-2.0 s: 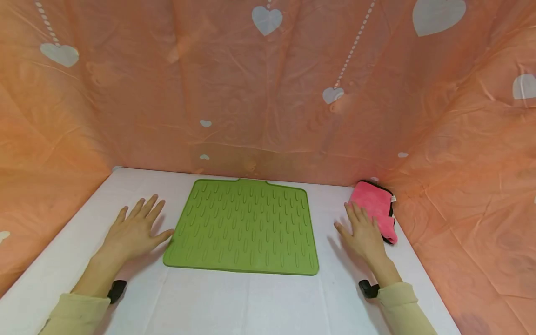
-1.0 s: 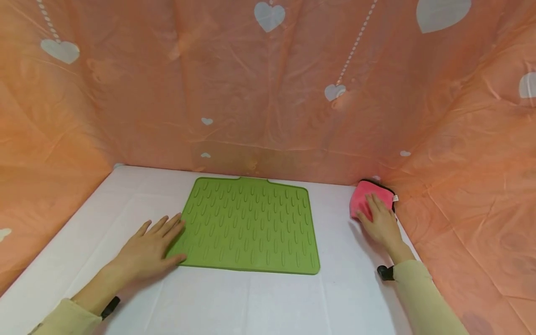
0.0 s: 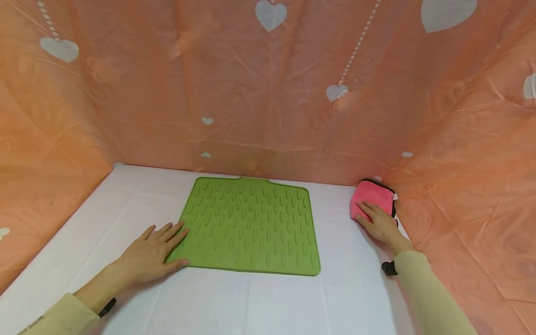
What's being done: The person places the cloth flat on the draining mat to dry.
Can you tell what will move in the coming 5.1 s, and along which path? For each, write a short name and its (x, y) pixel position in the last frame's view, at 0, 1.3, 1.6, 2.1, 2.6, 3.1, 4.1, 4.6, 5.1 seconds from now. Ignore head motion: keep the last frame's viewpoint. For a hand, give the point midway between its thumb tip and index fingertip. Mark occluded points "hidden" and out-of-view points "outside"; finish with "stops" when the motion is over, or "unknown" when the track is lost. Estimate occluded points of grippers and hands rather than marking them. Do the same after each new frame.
pink cloth with black trim: (374, 206) (372, 205) (367, 203) (344, 197) (302, 191) (258, 210) (248, 234) (250, 238) (256, 243)
right hand: (354, 210) (363, 204) (366, 199) (351, 192) (310, 193) (262, 211) (236, 253) (246, 248) (280, 234)

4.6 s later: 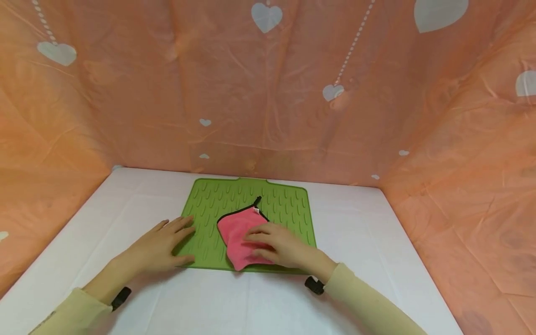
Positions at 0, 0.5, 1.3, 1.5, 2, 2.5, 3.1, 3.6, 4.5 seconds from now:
pink cloth with black trim: (249, 237) (255, 242) (255, 241) (255, 241) (256, 229) (252, 220) (251, 228) stops
left hand: (192, 242) (222, 213) (231, 217) (232, 216) (226, 206) (215, 199) (212, 207) (214, 208) (210, 205)
right hand: (245, 248) (279, 233) (279, 239) (280, 235) (282, 214) (278, 201) (279, 203) (299, 219) (300, 203)

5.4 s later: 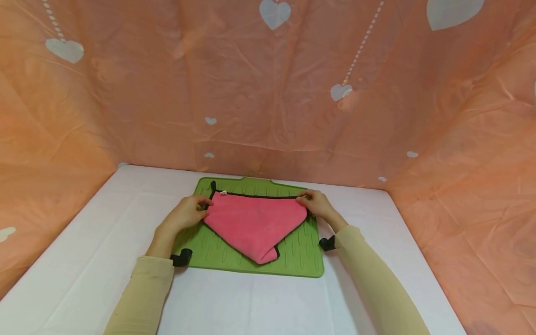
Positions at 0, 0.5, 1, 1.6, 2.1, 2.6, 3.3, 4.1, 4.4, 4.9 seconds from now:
pink cloth with black trim: (255, 223) (254, 225) (254, 225) (257, 223) (258, 213) (255, 213) (255, 213) (254, 212) (254, 210) (255, 204)
left hand: (208, 208) (208, 212) (209, 213) (211, 202) (209, 192) (208, 193) (211, 212) (223, 230) (222, 223) (225, 207)
right hand: (294, 197) (300, 212) (295, 214) (299, 203) (303, 198) (297, 202) (293, 211) (270, 237) (272, 228) (273, 209)

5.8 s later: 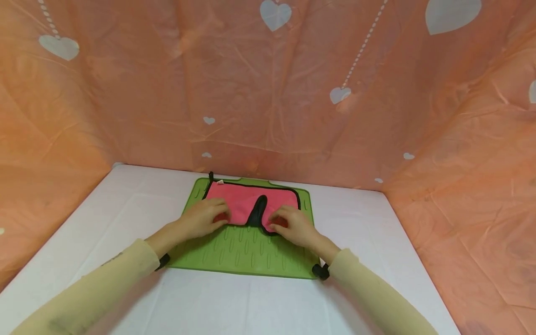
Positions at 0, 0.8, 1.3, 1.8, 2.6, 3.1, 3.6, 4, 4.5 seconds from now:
pink cloth with black trim: (251, 206) (250, 205) (252, 205) (251, 209) (251, 215) (250, 215) (251, 215) (250, 218) (250, 226)
left hand: (225, 221) (223, 222) (220, 216) (207, 225) (206, 244) (219, 259) (219, 256) (208, 250) (194, 264)
right hand: (266, 225) (260, 230) (267, 224) (280, 241) (288, 244) (283, 242) (282, 241) (290, 237) (295, 248)

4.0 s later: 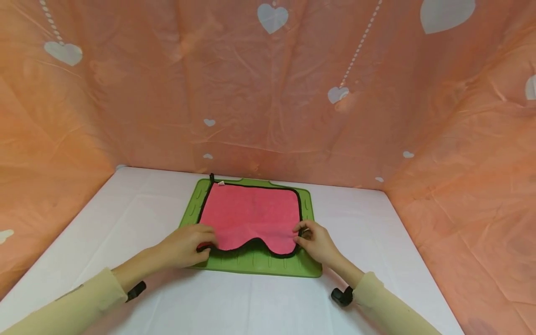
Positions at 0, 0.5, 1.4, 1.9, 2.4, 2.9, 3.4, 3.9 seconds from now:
left hand: (210, 250) (196, 264) (194, 252) (202, 199) (207, 191) (212, 194) (211, 187) unknown
right hand: (290, 237) (296, 247) (299, 247) (299, 208) (295, 199) (293, 202) (295, 197) unknown

